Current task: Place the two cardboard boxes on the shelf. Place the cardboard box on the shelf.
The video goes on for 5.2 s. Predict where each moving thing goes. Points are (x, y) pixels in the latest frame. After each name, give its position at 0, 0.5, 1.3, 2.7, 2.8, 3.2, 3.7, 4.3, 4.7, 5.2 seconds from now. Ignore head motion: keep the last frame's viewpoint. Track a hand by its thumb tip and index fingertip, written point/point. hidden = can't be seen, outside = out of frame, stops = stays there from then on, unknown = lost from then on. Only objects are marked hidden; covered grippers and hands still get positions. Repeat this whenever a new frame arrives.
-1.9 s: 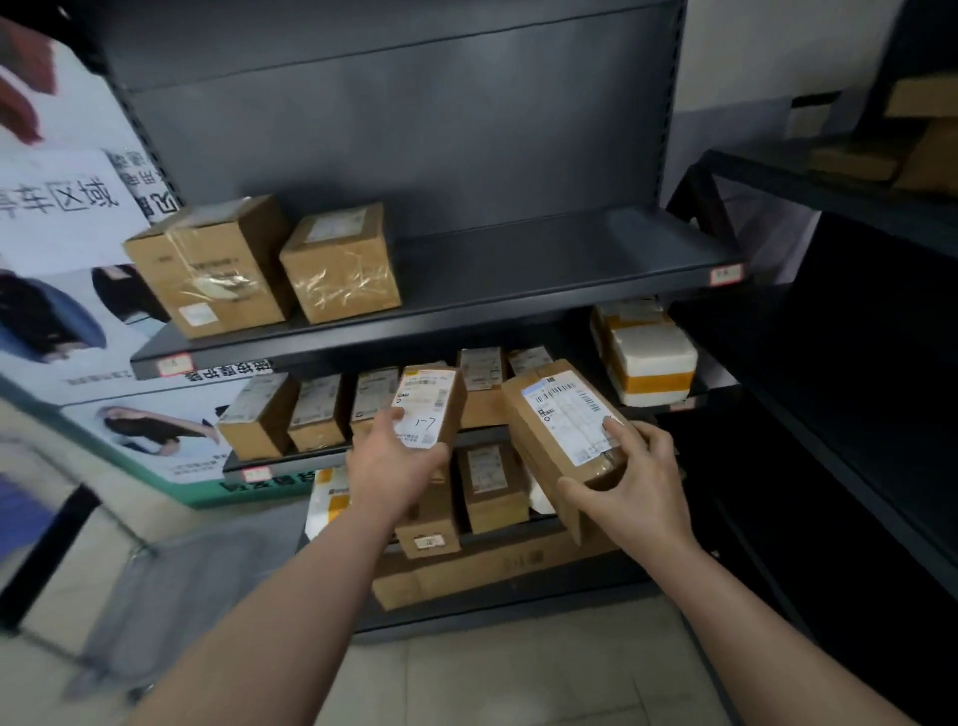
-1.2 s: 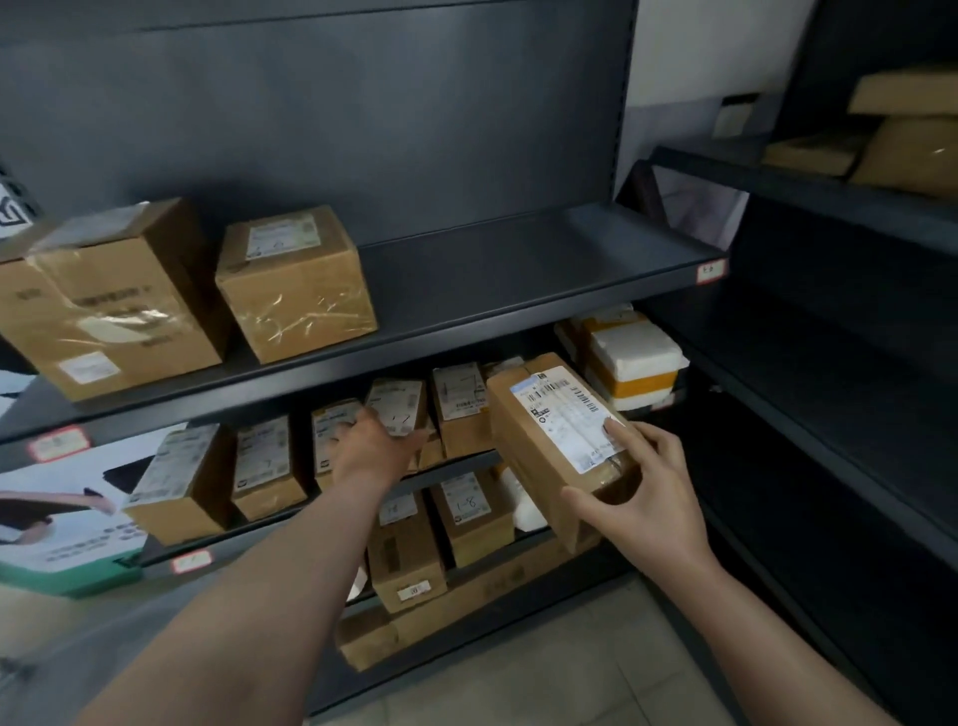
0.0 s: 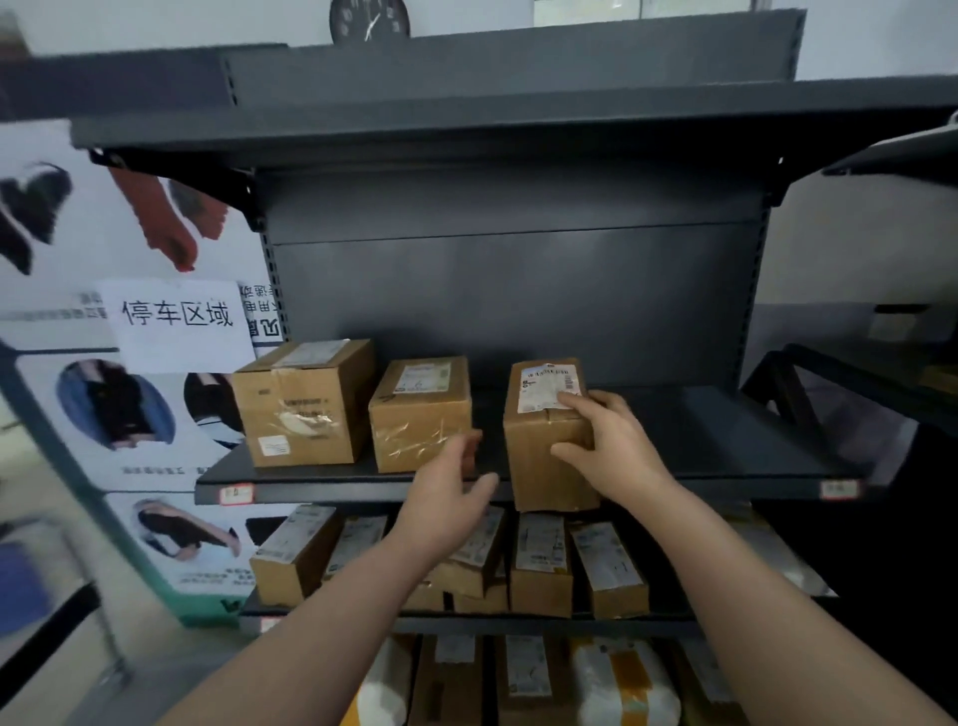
tall narrow taped cardboard box: (546, 431) (524, 406) (486, 385) hidden hidden hidden hidden hidden hidden hidden
left hand: (495, 469)/(480, 426) (490, 421)/(513, 376) (502, 421)/(523, 360) unknown
right hand: (552, 439)/(568, 386) (536, 413)/(535, 371) (550, 451)/(571, 396) unknown

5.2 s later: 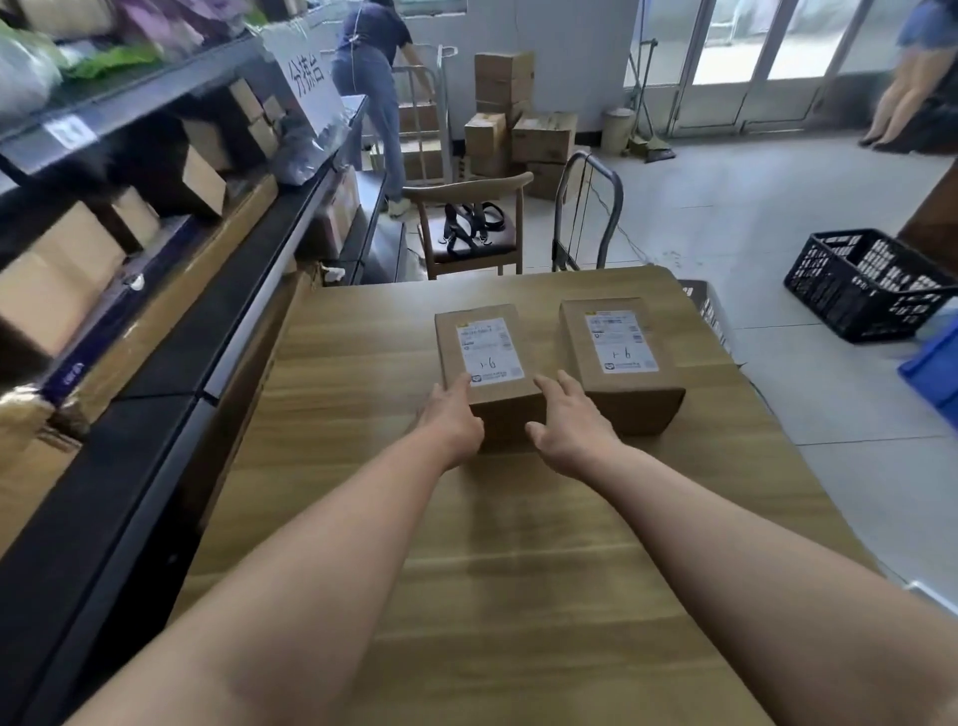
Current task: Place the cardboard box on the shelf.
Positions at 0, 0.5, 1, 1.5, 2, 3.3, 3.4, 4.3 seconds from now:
cardboard box with white label marked 1-6: (488, 367) (495, 368) (497, 470) (569, 694) outside outside hidden hidden
left hand: (476, 416)/(465, 367) (464, 435)/(477, 372) (479, 599)/(496, 503) outside outside unknown
right hand: (527, 422)/(537, 371) (524, 408)/(526, 376) (563, 535)/(547, 499) outside outside outside unknown

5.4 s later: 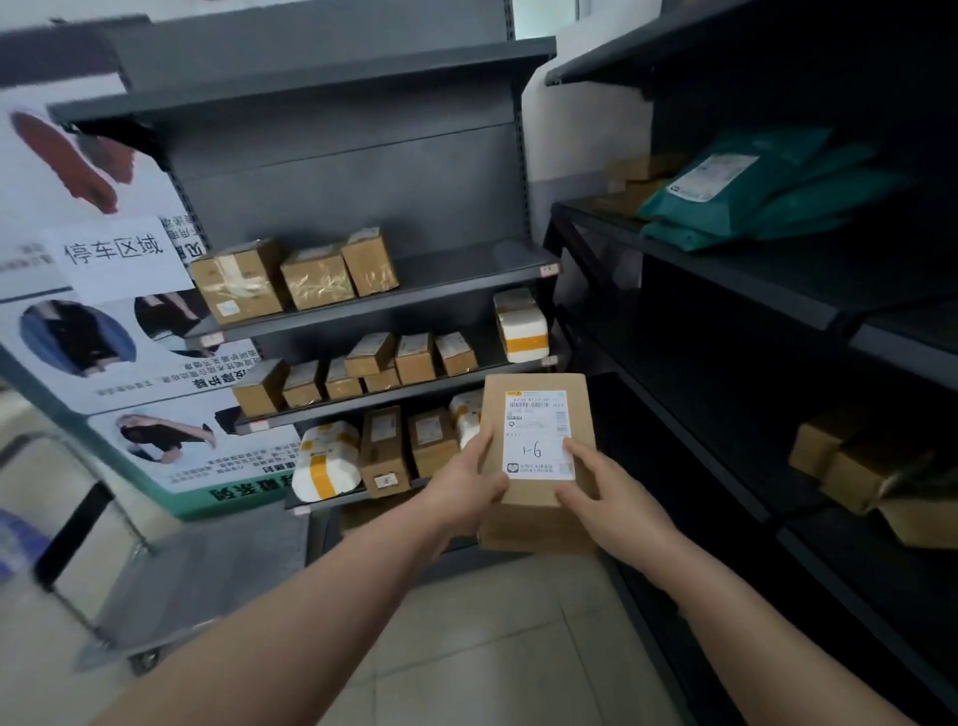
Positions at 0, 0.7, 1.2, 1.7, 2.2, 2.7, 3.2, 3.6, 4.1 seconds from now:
cardboard box with white label marked 1-6: (537, 454) (441, 271) (431, 235) (432, 231) (434, 229) (423, 240) (423, 240) hidden hidden
left hand: (506, 472)/(488, 415) (432, 298)/(418, 267) (424, 255)/(417, 234) (414, 256)/(415, 233) (419, 259)/(415, 230) (471, 266)/(477, 243) (577, 399)/(599, 386) outside unknown
right hand: (557, 477)/(567, 427) (463, 296)/(472, 269) (449, 252)/(445, 232) (452, 244)/(439, 232) (449, 246)/(441, 222) (492, 284)/(492, 260) (604, 437)/(623, 417) outside unknown

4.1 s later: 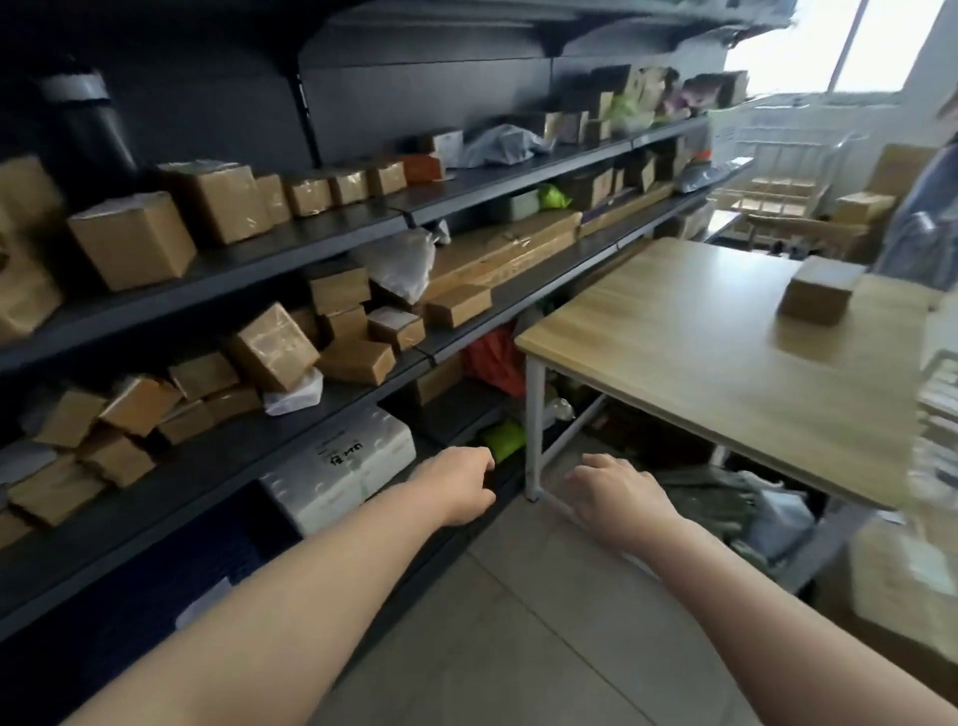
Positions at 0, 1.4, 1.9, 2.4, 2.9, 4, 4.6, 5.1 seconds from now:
cardboard box with white label marked 1-6: (820, 289) (820, 289) (820, 289) (831, 290) (828, 293) (802, 348) (791, 371) (764, 380)
left hand: (494, 491)/(494, 463) (831, 323)/(821, 313) (836, 283)/(823, 278) (828, 278)/(824, 270) (821, 278)/(820, 275) (787, 337)/(788, 331) (777, 367)/(769, 342) (763, 381)/(743, 354)
right hand: (575, 498)/(560, 477) (901, 337)/(899, 328) (893, 311)/(888, 307) (851, 287)/(858, 281) (849, 289)/(851, 285) (822, 352)/(824, 343) (817, 370)/(831, 347) (804, 385)/(800, 353)

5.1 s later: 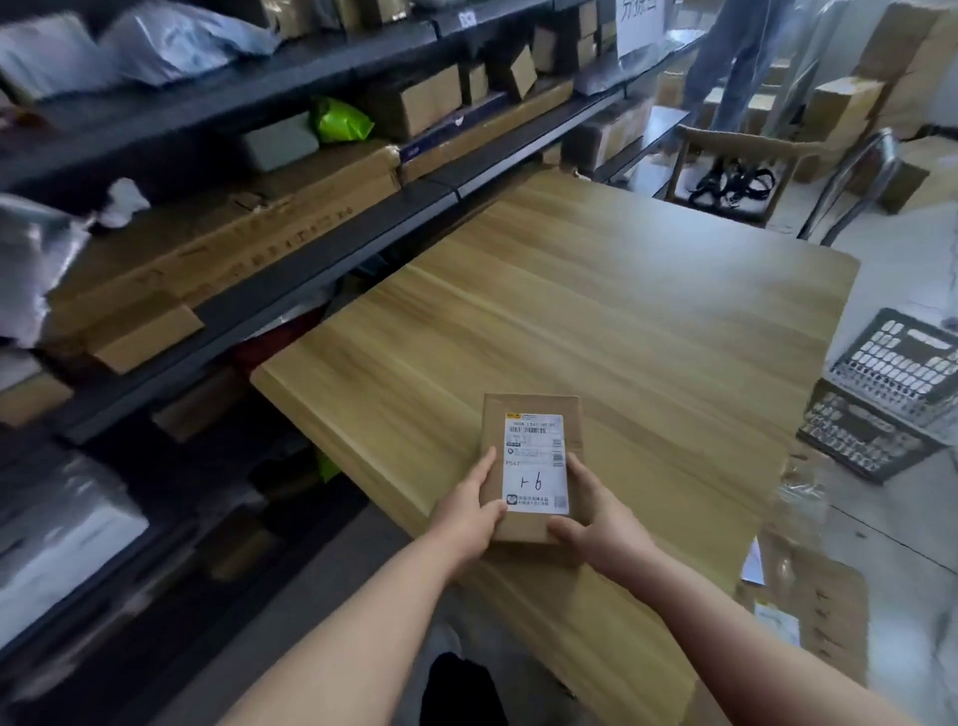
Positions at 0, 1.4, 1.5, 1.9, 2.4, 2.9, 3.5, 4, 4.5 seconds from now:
cardboard box with white label marked 1-6: (533, 470) outside hidden hidden hidden hidden hidden hidden hidden

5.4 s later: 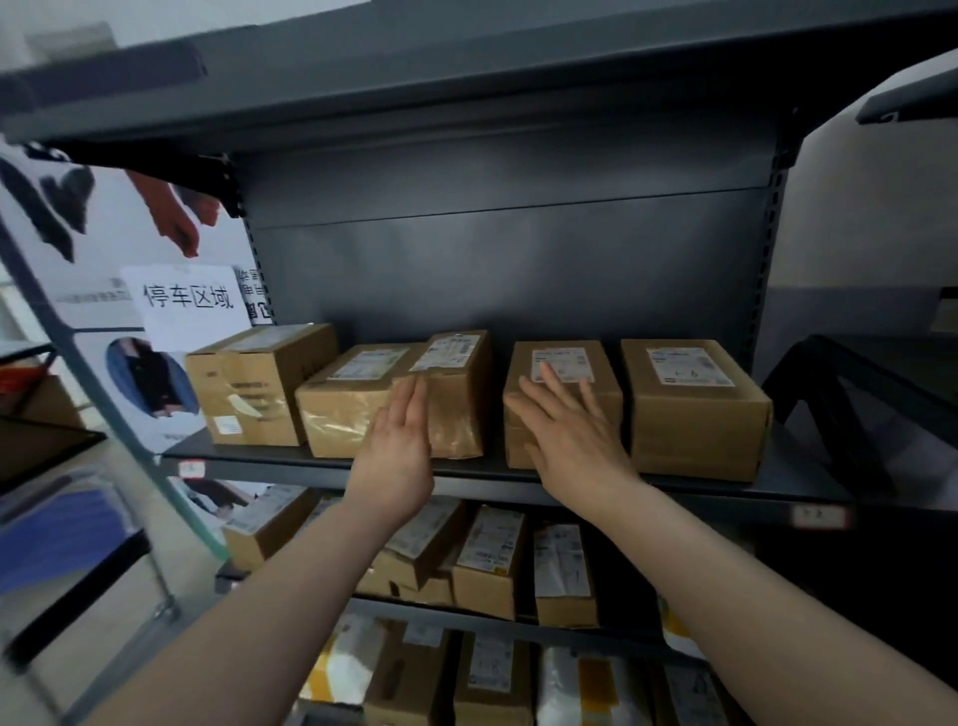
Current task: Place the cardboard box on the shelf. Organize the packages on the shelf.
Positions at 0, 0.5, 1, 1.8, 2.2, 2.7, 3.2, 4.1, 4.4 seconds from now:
small narrow cardboard box marked 1-7: (421, 539) (421, 539) (421, 539) (421, 539) (416, 528) (424, 533) (462, 537) (484, 555) (487, 551)
small cardboard box with scribbled label: (489, 560) (489, 560) (489, 560) (489, 560) (489, 560) (487, 552) (524, 555) (540, 554) (540, 554)
small flat cardboard box marked 1-7: (563, 573) (563, 573) (563, 573) (563, 573) (563, 573) (563, 573) (593, 572) (611, 567) (607, 559)
left hand: (422, 446)/(419, 370) (295, 458)/(309, 385) (308, 481)/(335, 435) (417, 578)/(396, 511) (419, 568)/(394, 519) (432, 580)/(419, 520) (469, 565)/(448, 519) (480, 614)/(485, 544) (465, 594)/(473, 529)
right hand: (535, 434)/(504, 380) (391, 429)/(367, 365) (382, 480)/(363, 446) (507, 616)/(490, 587) (491, 620)/(479, 589) (485, 610)/(470, 546) (529, 604)/(510, 552) (585, 629)/(582, 556) (574, 611)/(569, 540)

